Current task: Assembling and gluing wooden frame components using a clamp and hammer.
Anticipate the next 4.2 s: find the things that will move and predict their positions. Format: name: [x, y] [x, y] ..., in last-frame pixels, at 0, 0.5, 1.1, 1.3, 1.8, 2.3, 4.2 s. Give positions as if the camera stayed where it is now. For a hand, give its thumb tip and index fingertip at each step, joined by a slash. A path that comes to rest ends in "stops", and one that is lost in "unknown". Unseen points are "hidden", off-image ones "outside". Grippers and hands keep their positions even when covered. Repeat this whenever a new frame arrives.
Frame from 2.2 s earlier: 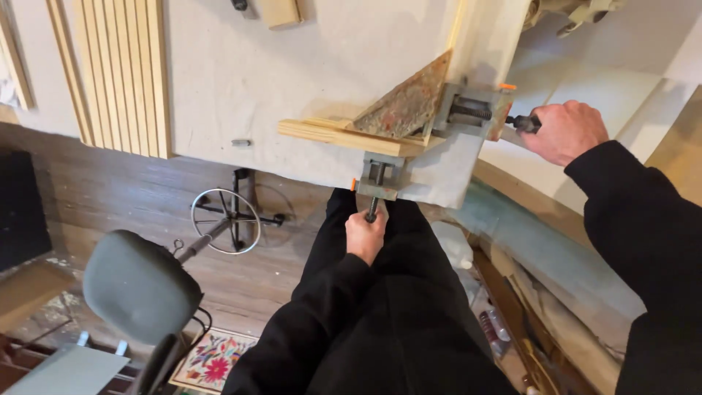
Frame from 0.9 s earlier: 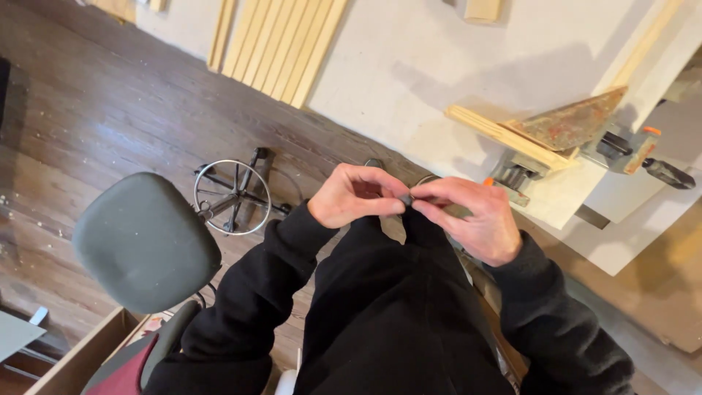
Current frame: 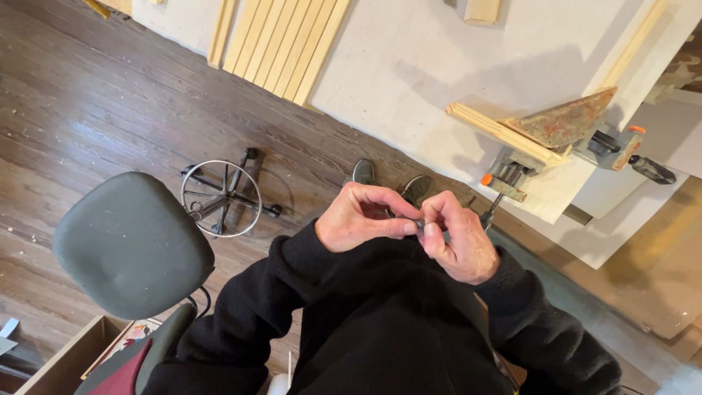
small strip of metal nails: [419, 224] [404, 209] [417, 216] [413, 214] [413, 218] [429, 217] [397, 108]
left hand: [409, 228]/[417, 218] [390, 213]/[399, 200] [401, 219]/[410, 213] [398, 219]/[404, 212] [407, 222]/[410, 207] [418, 217]/[425, 203] [538, 165]/[548, 158]
right hand: [424, 224]/[430, 218] [419, 221]/[421, 222] [418, 218]/[426, 213] [451, 209]/[449, 218] [425, 232]/[421, 215] [439, 223]/[446, 218] [686, 63]/[700, 59]

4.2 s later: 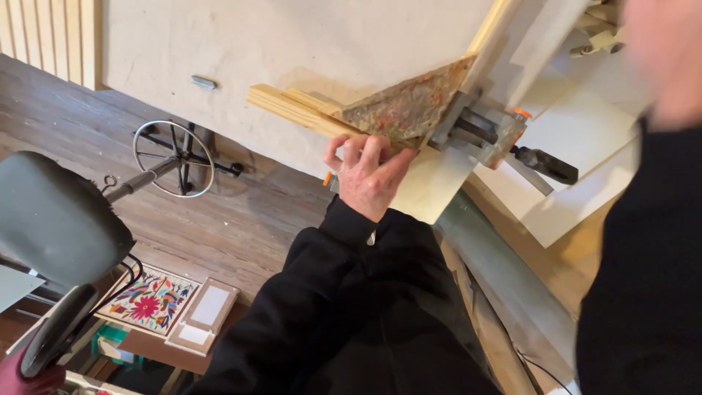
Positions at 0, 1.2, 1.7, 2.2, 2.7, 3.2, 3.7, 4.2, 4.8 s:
hammer with wooden handle: hidden [451, 109] [472, 200] [435, 207] [480, 235] [492, 246] [450, 199] [499, 212] [457, 196]
left hand: [407, 159]/[413, 152] [403, 158]/[400, 154] [403, 161]/[402, 155] [402, 162]/[399, 154] [402, 162]/[398, 163] [420, 157]/[417, 90] [414, 152]/[427, 82] [420, 152]/[427, 90] [414, 151]/[423, 84]
right hand: outside [419, 147]/[446, 144] [470, 260]/[488, 229] [437, 274]/[451, 241] [459, 306]/[492, 274] [457, 309]/[463, 296] [447, 268]/[457, 273] [460, 280]/[468, 278] [448, 261]/[462, 266]

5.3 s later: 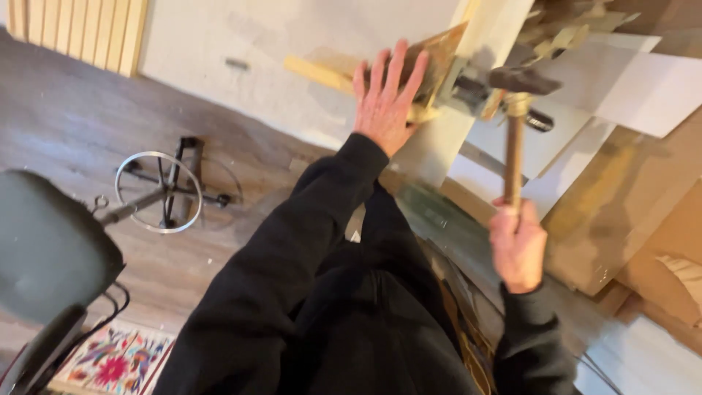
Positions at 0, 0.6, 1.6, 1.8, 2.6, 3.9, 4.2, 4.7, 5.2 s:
hammer with wooden handle: [516, 137] outside hidden hidden hidden hidden hidden outside outside
rusty triangular metal plate: [439, 57] [439, 57] [439, 57] [439, 57] [439, 57] [402, 14] stops
L-shaped wooden frame piece: [465, 16] [465, 16] [465, 16] [465, 16] [465, 16] [459, 26] [474, 15] [363, 61] [128, 164]
gray corner clamp with black handles: [455, 86] [433, 122] [424, 110] [425, 108] [423, 111] [434, 102] stops
left hand: [415, 125]/[423, 53] [379, 204]/[352, 191] [369, 203]/[355, 197] [366, 205]/[352, 198] [357, 209]/[353, 210] [398, 60]/[381, 4] [427, 85]/[424, 14] [307, 86]/[293, 22] outside
right hand: [504, 209]/[496, 209] outside [532, 96]/[516, 145] [529, 106]/[524, 132] [534, 117]/[523, 123] [466, 42]/[480, 41] [477, 19]/[488, 12] [451, 70]/[429, 86] [94, 209]/[44, 138]

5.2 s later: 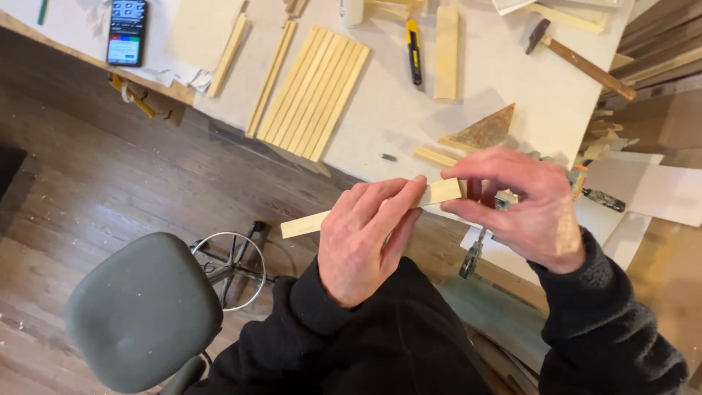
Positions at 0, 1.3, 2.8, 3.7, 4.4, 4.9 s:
yellow and black utility knife: [415, 52] [415, 52] [415, 52] [440, 76] [511, 216] [484, 223]
L-shaped wooden frame piece: [430, 193] [377, 134] [355, 101] [363, 84] stops
left hand: [416, 212]/[419, 175] [345, 196]/[334, 186] [333, 173]/[323, 178] [332, 161]/[359, 127] [483, 190]/[503, 164] [481, 227]/[477, 200]
right hand: [447, 206]/[448, 173] [394, 137]/[382, 151] [341, 123]/[349, 111] [431, 102]/[435, 99] [513, 208]/[538, 196] [488, 223]/[481, 220]

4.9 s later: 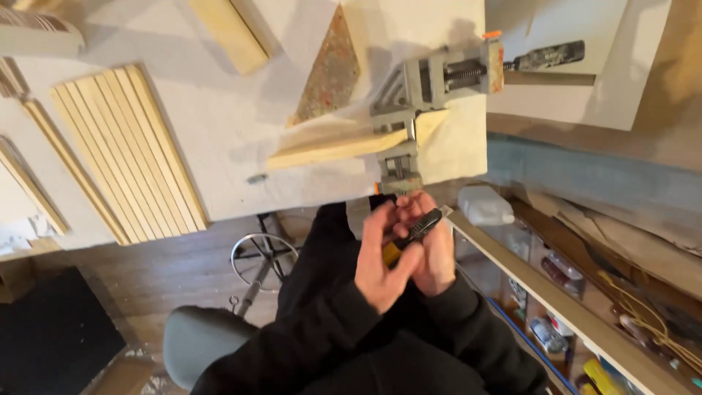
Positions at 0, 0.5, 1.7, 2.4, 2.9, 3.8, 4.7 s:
yellow and black utility knife: [410, 236] [421, 217] [446, 183] [444, 181] [447, 180] [458, 176] [510, 173]
left hand: [407, 247]/[387, 208] [424, 220]/[420, 208] [380, 158]/[381, 133] [379, 158]/[381, 133] [379, 156]/[381, 130] [380, 162]/[381, 133] [410, 183]/[395, 145]
right hand: [423, 206]/[412, 210] [433, 211]/[422, 182] [429, 156]/[422, 146] [425, 152]/[419, 143] [429, 151]/[424, 143] [437, 160]/[434, 149] [464, 173]/[475, 157]

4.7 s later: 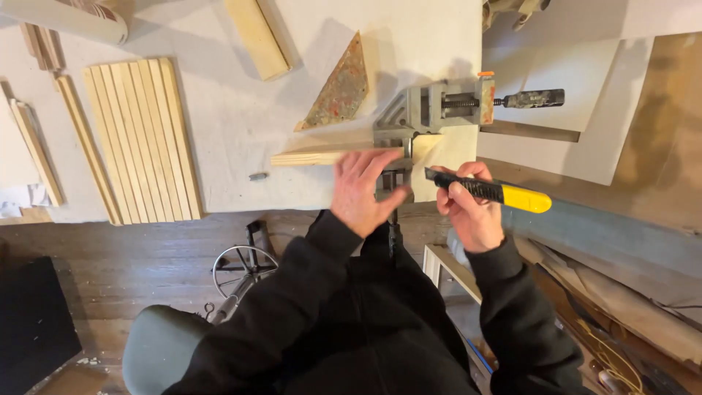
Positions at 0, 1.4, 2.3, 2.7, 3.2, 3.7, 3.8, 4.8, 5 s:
yellow and black utility knife: [490, 191] [225, 50] [174, 64] stops
long wooden molding strip: [89, 149] [107, 137] [40, 240] [78, 231] outside outside outside outside [72, 218]
short wooden molding strip: [37, 154] [37, 154] [37, 154] [55, 146] [9, 207] outside outside outside [33, 248]
left hand: [405, 189]/[396, 152] [130, 158]/[108, 151] [7, 220]/[29, 208] [87, 168]/[71, 170] [15, 214]/[13, 194] outside/[39, 199] outside/[47, 199] [9, 264]/[52, 254] [89, 204]/[93, 191]
right hand: [452, 188]/[463, 175] [229, 76]/[247, 69] [119, 261]/[131, 267] [150, 243]/[158, 245] [87, 185]/[83, 190] outside outside [13, 225]/[14, 203] [45, 196]/[49, 180]

